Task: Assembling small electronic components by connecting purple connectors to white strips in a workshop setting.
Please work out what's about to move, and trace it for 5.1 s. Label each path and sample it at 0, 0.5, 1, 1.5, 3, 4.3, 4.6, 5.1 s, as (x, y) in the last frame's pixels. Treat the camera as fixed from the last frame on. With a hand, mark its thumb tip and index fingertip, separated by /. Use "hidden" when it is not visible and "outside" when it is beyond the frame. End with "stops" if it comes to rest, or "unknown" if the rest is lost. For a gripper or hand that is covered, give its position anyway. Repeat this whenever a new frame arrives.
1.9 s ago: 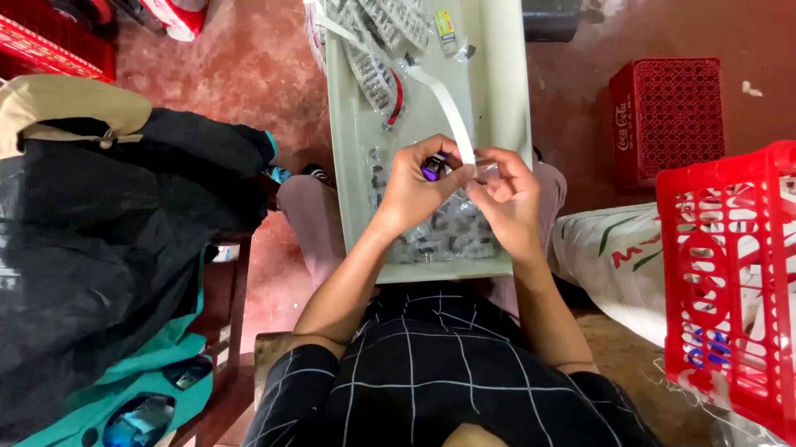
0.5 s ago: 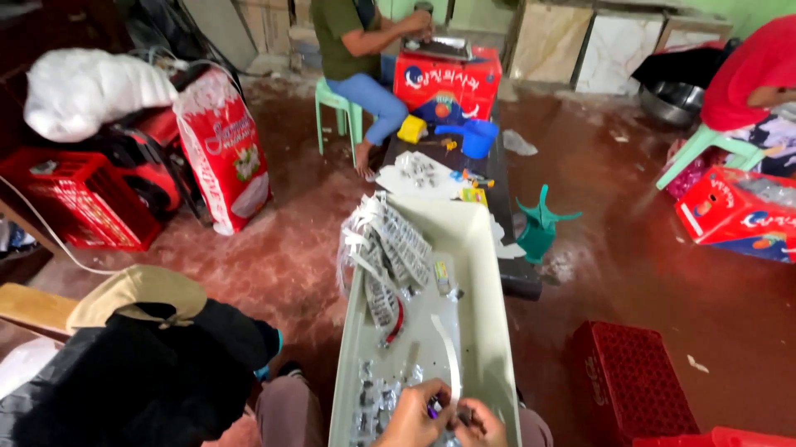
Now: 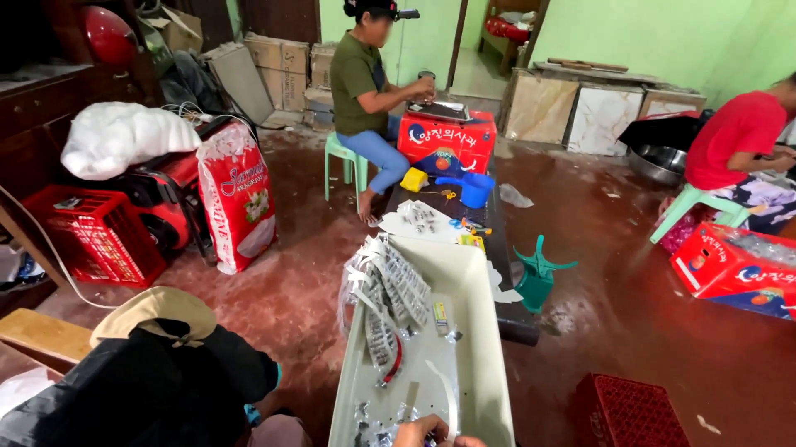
small purple stapler: (430, 441) (431, 441) (426, 446) outside outside outside outside outside
long white paper strip: (449, 395) (454, 411) (447, 400) (458, 401) (443, 399) (445, 414) (429, 405) (436, 437)
left hand: (442, 440)/(442, 441) (446, 442)/(445, 444) (443, 446)/(445, 445) (458, 443)/(453, 446) outside outside outside outside

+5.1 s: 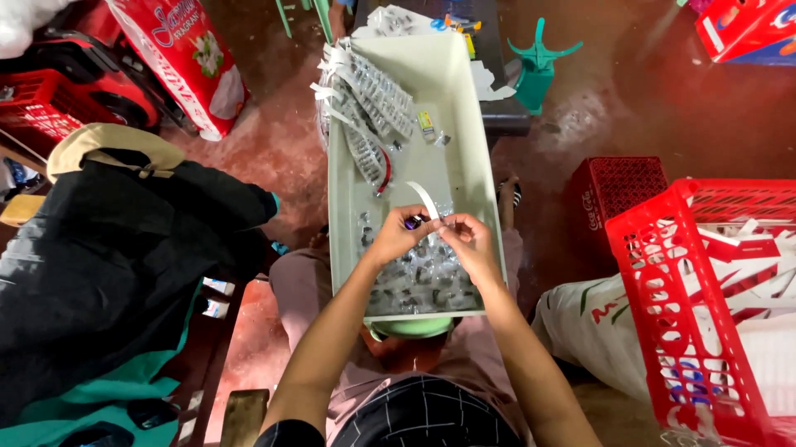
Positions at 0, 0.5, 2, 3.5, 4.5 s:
small purple stapler: (413, 222) (414, 220) (414, 212) (419, 209) (433, 213)
long white paper strip: (425, 199) (420, 183) (424, 181) (441, 181) (429, 163)
small clear packet of dark bits: (445, 227) (444, 220) (444, 213) (458, 211) (457, 212)
left hand: (447, 220)/(437, 224) (440, 214)/(436, 221) (439, 206)/(434, 218) (439, 226)/(431, 194) (445, 224)/(440, 200)
right hand: (437, 230)/(442, 221) (445, 220)/(447, 217) (442, 218)/(444, 219) (459, 210)/(458, 205) (450, 209)/(450, 209)

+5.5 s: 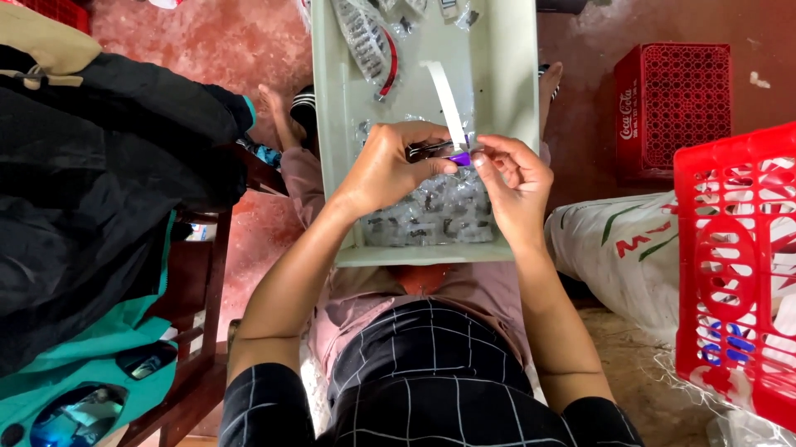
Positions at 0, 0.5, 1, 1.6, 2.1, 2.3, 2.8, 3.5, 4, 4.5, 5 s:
small purple stapler: (437, 151) (434, 158) (433, 169) (432, 167) (436, 167) (436, 169) (439, 174) (429, 165) (430, 178) (394, 130) (348, 141)
long white paper strip: (446, 103) (447, 109) (455, 116) (457, 121) (457, 122) (459, 124) (464, 128) (450, 121) (442, 101) (430, 75) (372, 94)
small clear packet of dark bits: (469, 143) (465, 149) (462, 161) (462, 161) (465, 163) (466, 165) (467, 169) (465, 162) (452, 174) (428, 150) hidden
left hand: (460, 169)/(457, 133) (452, 177)/(454, 143) (452, 187)/(460, 159) (450, 184)/(457, 154) (452, 186)/(461, 156) (452, 185)/(460, 156) (452, 189)/(460, 161) (447, 182)/(450, 156) (448, 191)/(452, 168) (428, 153)/(416, 127) (380, 145)/(371, 139)
right hand: (474, 155)/(480, 135) (467, 159)/(475, 138) (453, 148)/(457, 142) (459, 157)/(464, 147) (468, 160)/(470, 155) (467, 160)/(470, 156) (462, 152)/(468, 144) (446, 165)/(456, 144) (441, 157)/(450, 147) (427, 126)/(428, 122) (476, 159)/(465, 143)

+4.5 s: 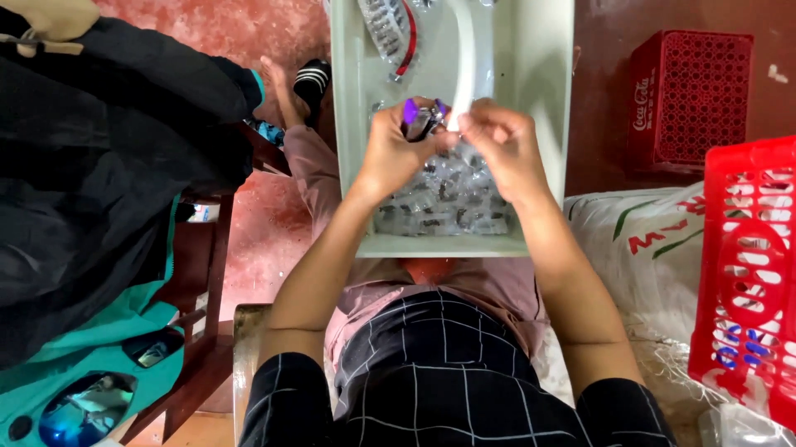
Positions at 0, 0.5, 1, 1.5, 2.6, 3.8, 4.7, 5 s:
small purple stapler: (422, 118) (369, 127) (390, 158) (368, 142) (440, 130) (445, 141) (429, 126) (443, 138)
long white paper strip: (466, 60) (398, 77) (414, 109) (401, 114) (464, 78) (462, 97) (497, 96) (488, 104)
small clear packet of dark bits: hidden hidden (479, 141) (481, 106) (503, 158) (491, 162) (510, 146) (505, 151)
left hand: (457, 144)/(446, 116) (403, 133)/(394, 126) (411, 167)/(404, 155) (403, 147)/(394, 143) (481, 135)/(470, 133) (484, 151)/(455, 160) (457, 153)/(454, 80) (468, 161)/(461, 107)
right hand: (460, 115)/(460, 111) (494, 148)/(482, 131) (486, 150)/(483, 148) (483, 99)/(488, 88) (518, 156)/(522, 144) (479, 172)/(481, 167) (492, 154)/(496, 145) (491, 158)/(495, 151)

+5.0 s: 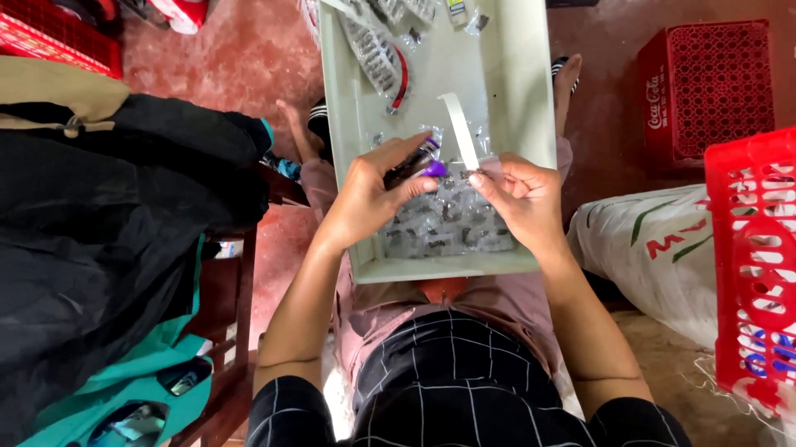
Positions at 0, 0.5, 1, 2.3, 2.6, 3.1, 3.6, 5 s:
small purple stapler: (417, 165) (429, 178) (436, 179) (257, 188) (254, 197) (368, 162) (406, 172) (414, 181)
long white paper strip: (460, 129) (456, 122) (446, 99) (262, 128) (239, 135) (368, 95) (412, 105) (434, 144)
small clear packet of dark bits: (481, 170) (477, 174) (477, 173) (301, 183) (293, 182) hidden hidden hidden
small clear packet of dark bits: hidden hidden hidden (375, 158) (385, 153) (426, 150) (479, 153) (461, 199)
left hand: (441, 185)/(432, 136) (454, 201)/(449, 157) (459, 199)/(454, 169) (294, 169)/(287, 169) (288, 174)/(286, 175) (399, 159)/(384, 159) (440, 169)/(418, 182) (451, 185)/(438, 186)
right hand: (469, 179)/(473, 171) (470, 184)/(473, 175) (459, 201)/(465, 170) (381, 163)/(380, 150) (383, 163)/(385, 151) (414, 150)/(417, 147) (489, 153)/(492, 147) (449, 217)/(459, 198)

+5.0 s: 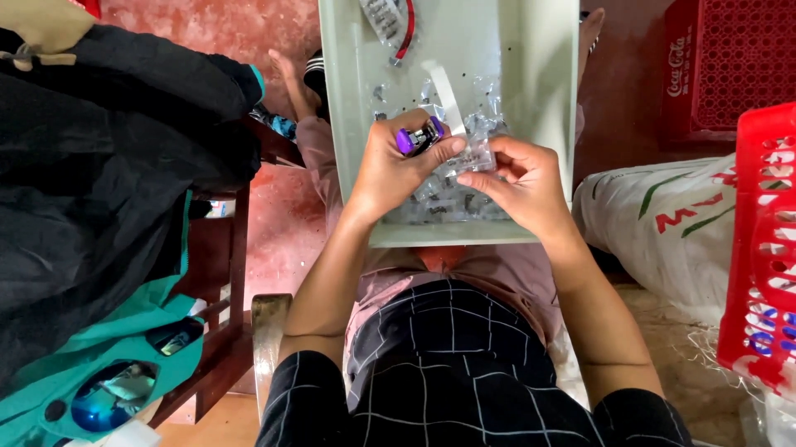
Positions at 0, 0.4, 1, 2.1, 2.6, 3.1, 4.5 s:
small purple stapler: (420, 137) (424, 137) (426, 137) (429, 136) (444, 132) (428, 125) (443, 126)
long white paper strip: (444, 94) (443, 77) (451, 91) (463, 106) (480, 57) (474, 84) (508, 65)
small clear packet of dark bits: (471, 159) (479, 151) (477, 162) (485, 161) (500, 152) (496, 138) (518, 130)
left hand: (461, 142)/(446, 143) (468, 144)/(450, 144) (469, 142)/(450, 147) (481, 151)/(464, 142) (497, 134)/(475, 140) (480, 129)/(464, 132) (454, 141)/(441, 92)
right hand: (456, 179)/(469, 157) (467, 163)/(471, 159) (470, 162)/(472, 162) (479, 163)/(480, 159) (488, 157)/(489, 150) (487, 150)/(488, 138) (505, 135)/(511, 131)

